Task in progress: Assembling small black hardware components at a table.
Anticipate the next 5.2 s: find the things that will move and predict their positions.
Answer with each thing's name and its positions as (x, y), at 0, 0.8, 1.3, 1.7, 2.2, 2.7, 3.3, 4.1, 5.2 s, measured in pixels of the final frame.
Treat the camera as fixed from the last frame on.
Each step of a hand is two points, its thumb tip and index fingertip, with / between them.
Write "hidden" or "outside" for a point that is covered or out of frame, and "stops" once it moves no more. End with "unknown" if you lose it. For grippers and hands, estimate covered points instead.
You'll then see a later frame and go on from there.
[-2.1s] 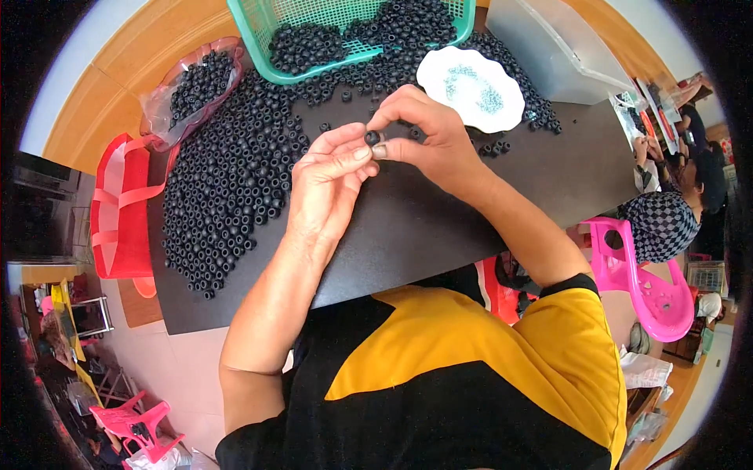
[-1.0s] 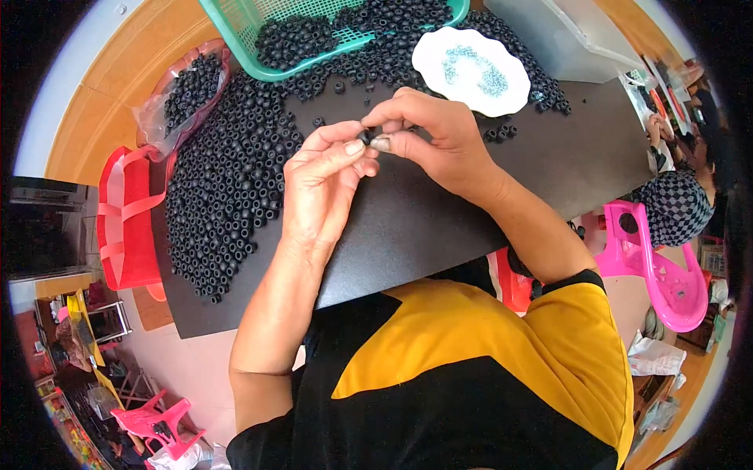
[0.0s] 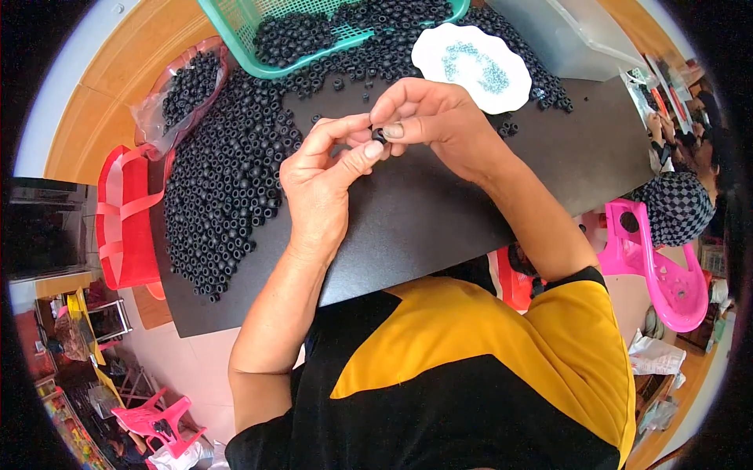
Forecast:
black round plastic housing: (379, 136) (373, 147) (371, 144) (369, 141) (367, 138) (368, 141) (365, 132) (369, 133) (340, 114)
left hand: (375, 141)/(373, 120) (381, 156)/(372, 141) (376, 155)/(368, 146) (378, 150)/(378, 136) (360, 139)/(359, 128) (360, 141)/(365, 132) (350, 132)/(363, 122) (350, 135)/(363, 125) (322, 118)/(330, 108)
right hand: (391, 132)/(379, 119) (379, 132)/(379, 147) (373, 139)/(376, 156) (378, 138)/(381, 157) (489, 69)/(484, 63) (478, 65)/(476, 63) (392, 117)/(388, 113) (388, 109)/(384, 100) (264, 459)/(257, 446)

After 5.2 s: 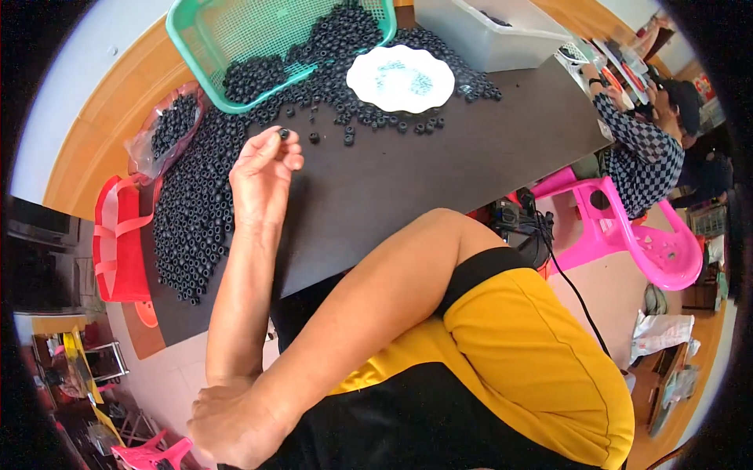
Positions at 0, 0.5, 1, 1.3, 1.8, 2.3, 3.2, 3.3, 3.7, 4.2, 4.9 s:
black round plastic housing: (285, 134) (170, 134) (309, 42) (330, 31) (301, 35) (259, 60) (279, 149) (281, 151) (281, 148) (286, 149) (288, 152)
left hand: (270, 138)/(277, 130) (162, 136)/(172, 128) (297, 38)/(305, 37) (324, 25)/(331, 27) (292, 34)/(298, 35) (253, 61)/(260, 59) (266, 151)/(274, 145) (268, 152)/(276, 145) (267, 153)/(276, 143) (272, 153)/(282, 147) (274, 155)/(283, 149)
right hand: (238, 453)/(233, 442) outside outside outside outside outside (320, 113)/(317, 107) (321, 114)/(319, 107) (291, 138)/(288, 137) (288, 138)/(280, 133) (297, 140)/(288, 135)

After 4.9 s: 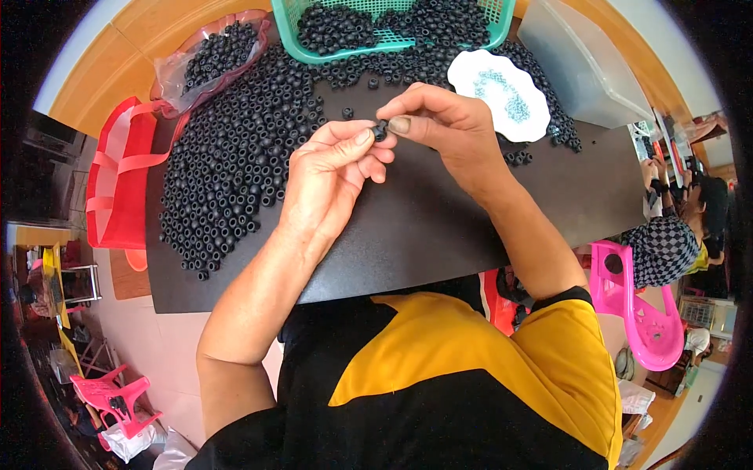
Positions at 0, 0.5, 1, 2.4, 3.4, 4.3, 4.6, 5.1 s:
black round plastic housing: (379, 134) (383, 137) (378, 133) (388, 156) hidden hidden hidden hidden
left hand: (361, 132)/(372, 127) (367, 134)/(377, 132) (360, 133)/(369, 128) (377, 149)/(378, 123) (444, 210)/(445, 206) (426, 205)/(430, 200) stops
right hand: (397, 125)/(387, 115) (397, 129)/(390, 127) (388, 142)/(387, 117) (388, 160)/(396, 147) (393, 63)/(392, 54) (514, 104)/(508, 95) (494, 98)/(493, 96) (448, 102)/(446, 93)

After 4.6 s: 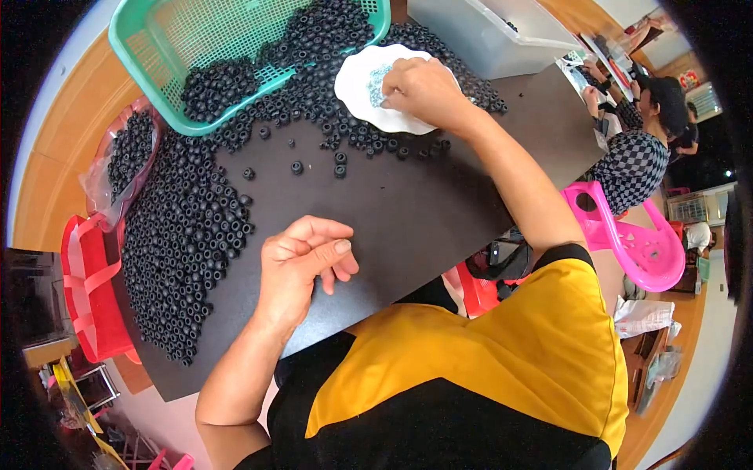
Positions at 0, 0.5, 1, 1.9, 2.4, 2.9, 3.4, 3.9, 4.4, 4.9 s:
black round plastic housing: hidden hidden hidden (313, 216) (304, 218) (294, 208) (285, 196) (288, 196) (286, 198) (282, 193)
left hand: (345, 243)/(349, 235) (349, 242)/(351, 235) (339, 233)/(342, 227) (298, 212)/(311, 208) (296, 220)/(298, 211) (280, 212)/(295, 191) (272, 203)/(282, 181) (278, 203)/(283, 180) (279, 204)/(281, 186) (265, 200)/(277, 182)
right hand: (394, 93)/(393, 90) (344, 119)/(338, 112) (339, 123)/(329, 114) (333, 218)/(319, 204) (400, 76)/(391, 73) (394, 79)/(391, 77) (318, 177)/(313, 172) (309, 182)/(300, 178) (310, 182)/(300, 180) (298, 179)/(287, 175)

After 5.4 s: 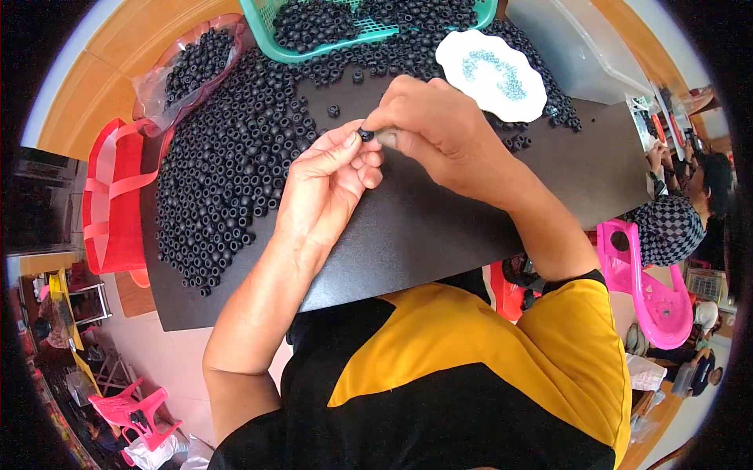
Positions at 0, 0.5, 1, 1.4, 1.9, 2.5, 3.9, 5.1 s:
black round plastic housing: (366, 135) (422, 196) (396, 159) (359, 136) (307, 111) (313, 113) (355, 130) (352, 127)
tiny metal spring: hidden (424, 190) (395, 154) hidden hidden hidden hidden hidden
small black plastic plunger: hidden hidden hidden (382, 123) hidden hidden (351, 112) (351, 117)
left hand: (347, 136)/(362, 123) (409, 187)/(418, 182) (380, 157)/(400, 148) (344, 136)/(361, 123) (296, 113)/(301, 101) (299, 117)/(307, 103) (332, 128)/(348, 118) (332, 128)/(349, 115)
right hand: (395, 135)/(378, 126) (412, 90)/(407, 79) (394, 94)/(387, 85) (394, 123)/(379, 113) (319, 204)/(310, 198) (350, 126)/(341, 116) (362, 108)/(354, 105) (368, 118)/(353, 106)

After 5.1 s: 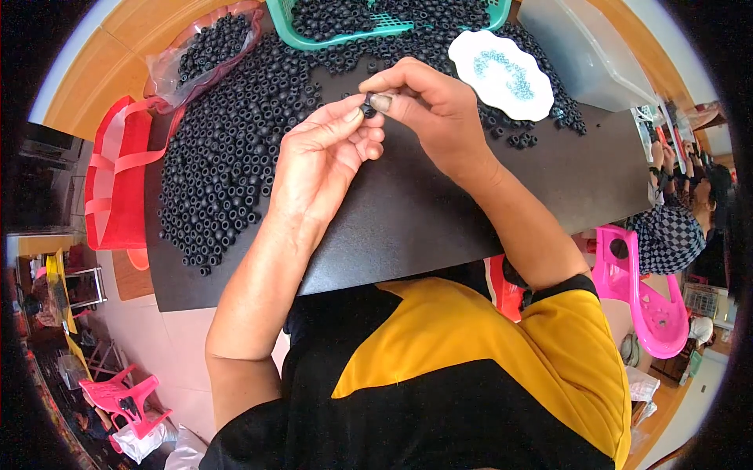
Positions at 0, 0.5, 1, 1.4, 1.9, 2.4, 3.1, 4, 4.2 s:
left hand: (348, 110)/(365, 99) (346, 109)/(362, 98) (348, 110)/(364, 97) (348, 113)/(359, 100) (348, 110)/(368, 104) (355, 114)/(371, 111) (358, 117)/(375, 114) (347, 105)/(365, 102) (342, 102)/(363, 101)
right hand: (384, 102)/(371, 89) (377, 116)/(366, 90) (383, 116)/(373, 90) (379, 119)/(371, 97) (384, 112)/(376, 87) (380, 118)/(376, 98) (374, 125)/(378, 103) (377, 102)/(368, 97) (385, 88)/(377, 90)

